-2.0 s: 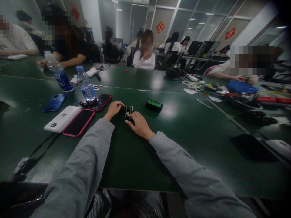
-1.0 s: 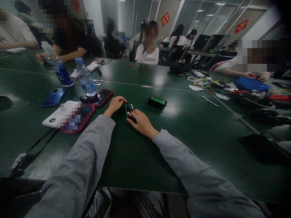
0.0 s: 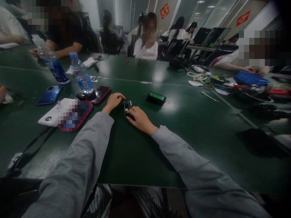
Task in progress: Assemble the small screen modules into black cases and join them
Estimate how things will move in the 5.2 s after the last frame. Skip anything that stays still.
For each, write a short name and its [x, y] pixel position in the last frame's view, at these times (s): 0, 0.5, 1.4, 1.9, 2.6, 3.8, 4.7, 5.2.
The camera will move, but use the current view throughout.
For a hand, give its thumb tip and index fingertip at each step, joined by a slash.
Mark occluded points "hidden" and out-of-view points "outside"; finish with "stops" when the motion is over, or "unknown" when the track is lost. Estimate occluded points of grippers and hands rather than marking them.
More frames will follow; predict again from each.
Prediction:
green circuit board screen module: [157, 96] [157, 96] [157, 96] [157, 96] [157, 96] [157, 96] [156, 102] [156, 102]
right hand: [128, 118]/[127, 114] [128, 117]/[127, 114] [128, 117]/[127, 115] [128, 118]/[127, 114] [128, 117]/[127, 115] [129, 115]/[128, 109] [155, 109]/[160, 102] [155, 109]/[160, 102]

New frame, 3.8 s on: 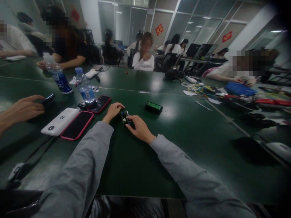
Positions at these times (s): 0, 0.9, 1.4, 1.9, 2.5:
green circuit board screen module: [154, 105] [153, 111] [153, 112] [152, 112] [148, 115]
black plastic case: [154, 108] [152, 114] [152, 114] [151, 114] [147, 116]
right hand: [128, 124]/[128, 118] [152, 119]/[157, 111] [152, 118]/[157, 112] [151, 120]/[156, 112] [152, 121]/[151, 112]

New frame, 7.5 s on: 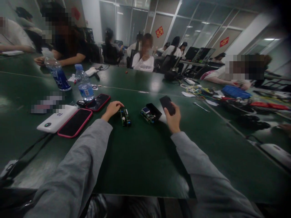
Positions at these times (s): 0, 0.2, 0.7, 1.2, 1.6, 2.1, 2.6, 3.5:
green circuit board screen module: [148, 115] [148, 115] [148, 115] [148, 115] [148, 115] [148, 115] [148, 115] [142, 117]
black plastic case: [167, 105] [166, 111] [167, 111] [167, 113] [170, 114] [196, 127] [250, 155] [250, 155]
right hand: [165, 110]/[170, 103] [166, 114]/[168, 108] [168, 112]/[170, 110] [167, 112]/[171, 110] [170, 114]/[176, 110] unknown

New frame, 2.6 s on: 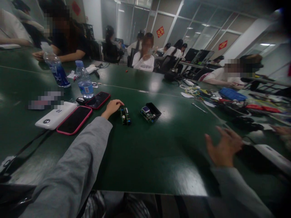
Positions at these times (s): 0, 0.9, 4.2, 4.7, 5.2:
green circuit board screen module: [148, 114] [142, 116] hidden hidden [216, 145]
black plastic case: [252, 156] [252, 156] [252, 156] [228, 151] [213, 148]
right hand: [198, 133]/[205, 123] [146, 115]/[143, 112] unknown

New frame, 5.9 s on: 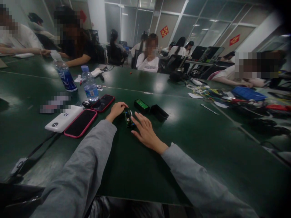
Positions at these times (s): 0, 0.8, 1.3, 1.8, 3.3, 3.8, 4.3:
green circuit board screen module: [129, 119] [135, 119] [138, 117] [138, 116] [138, 116] [138, 116] [145, 123]
black plastic case: [160, 113] [160, 113] [160, 113] [156, 112] hidden [268, 158] [268, 158]
right hand: [133, 130]/[132, 117] [139, 126]/[137, 122] [145, 121]/[143, 117] [155, 116]/[158, 108] unknown

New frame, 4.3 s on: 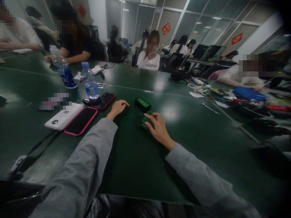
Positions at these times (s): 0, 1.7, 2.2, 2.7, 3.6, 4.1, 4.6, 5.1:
green circuit board screen module: [145, 122] hidden hidden hidden [141, 113] [134, 118] [131, 115] hidden
black plastic case: [272, 156] [272, 156] [251, 150] [241, 147] [141, 115] [136, 116] stops

